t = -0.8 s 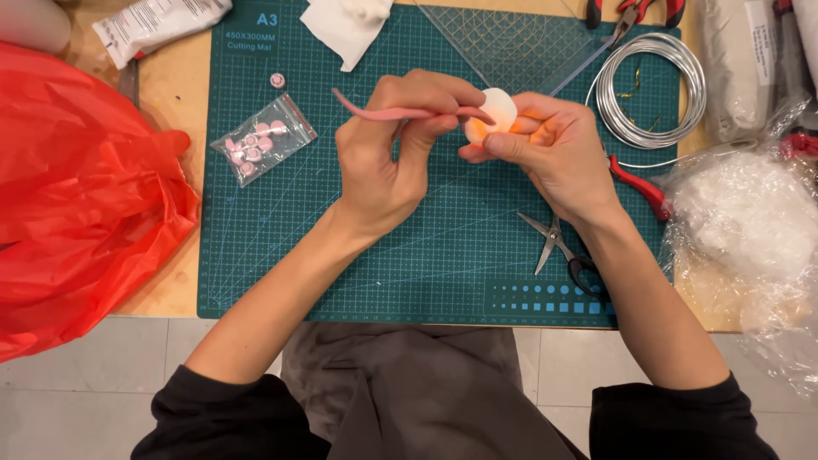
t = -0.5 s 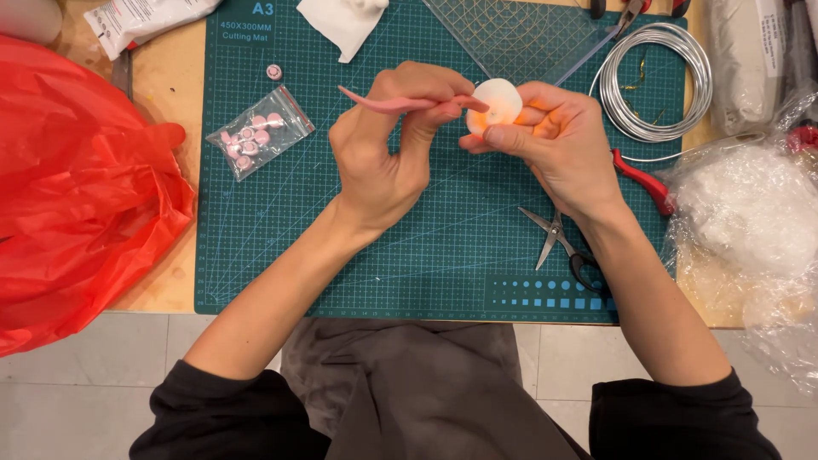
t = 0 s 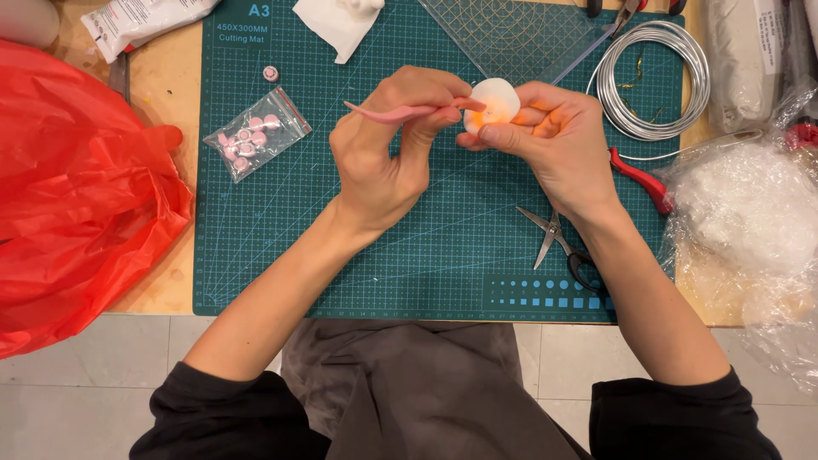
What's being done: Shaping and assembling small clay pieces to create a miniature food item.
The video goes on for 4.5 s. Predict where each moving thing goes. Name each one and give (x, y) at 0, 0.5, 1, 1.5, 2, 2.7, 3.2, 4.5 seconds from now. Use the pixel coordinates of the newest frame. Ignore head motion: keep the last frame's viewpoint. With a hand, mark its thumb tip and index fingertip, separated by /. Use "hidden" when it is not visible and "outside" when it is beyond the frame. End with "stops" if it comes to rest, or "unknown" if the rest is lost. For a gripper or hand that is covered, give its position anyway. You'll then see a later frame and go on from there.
pink sculpting tool: (414, 111) (405, 109) (403, 107) (413, 117) (414, 120) (414, 134) (414, 136) (403, 148)
left hand: (455, 106)/(449, 104) (442, 96)/(442, 97) (449, 104)/(448, 99) (456, 108)/(454, 106) (458, 112)/(456, 111) (456, 114)/(453, 109) (464, 121)/(459, 119) (455, 117)/(451, 112)

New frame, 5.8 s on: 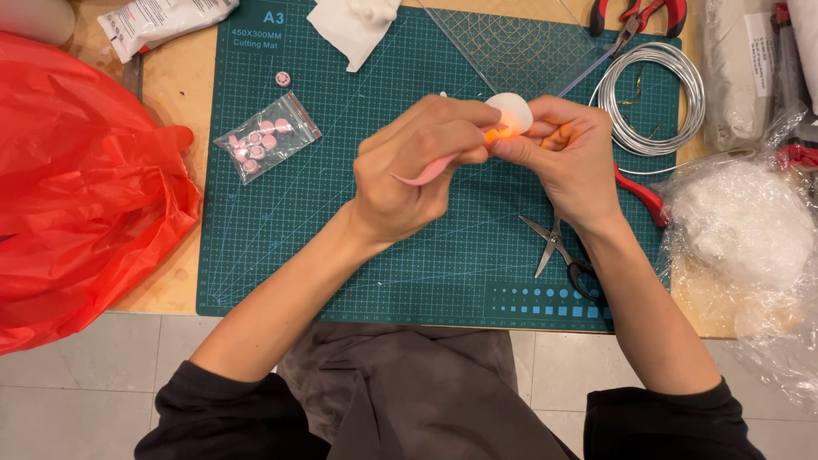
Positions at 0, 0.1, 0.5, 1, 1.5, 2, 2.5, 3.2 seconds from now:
pink sculpting tool: (440, 164) (445, 168) (436, 160) (435, 153) (409, 80) (362, 145) (348, 162) (348, 162)
white and orange clay piece: (509, 116) (510, 115) (510, 114) (511, 106) (517, 100) (538, 90) (544, 100) (534, 101)
left hand: (484, 139)/(477, 133) (491, 143)/(483, 133) (491, 140)/(479, 130) (485, 132)/(473, 121) (430, 72)/(421, 72) (383, 162)/(356, 138) (532, 143)/(538, 91) (522, 130)/(534, 100)
right hand: (497, 144)/(498, 119) (498, 142)/(499, 117) (500, 136)/(498, 110) (525, 112)/(501, 104) (527, 113)/(507, 99) (559, 109)/(530, 89) (548, 123)/(543, 99) (538, 122)/(533, 101)

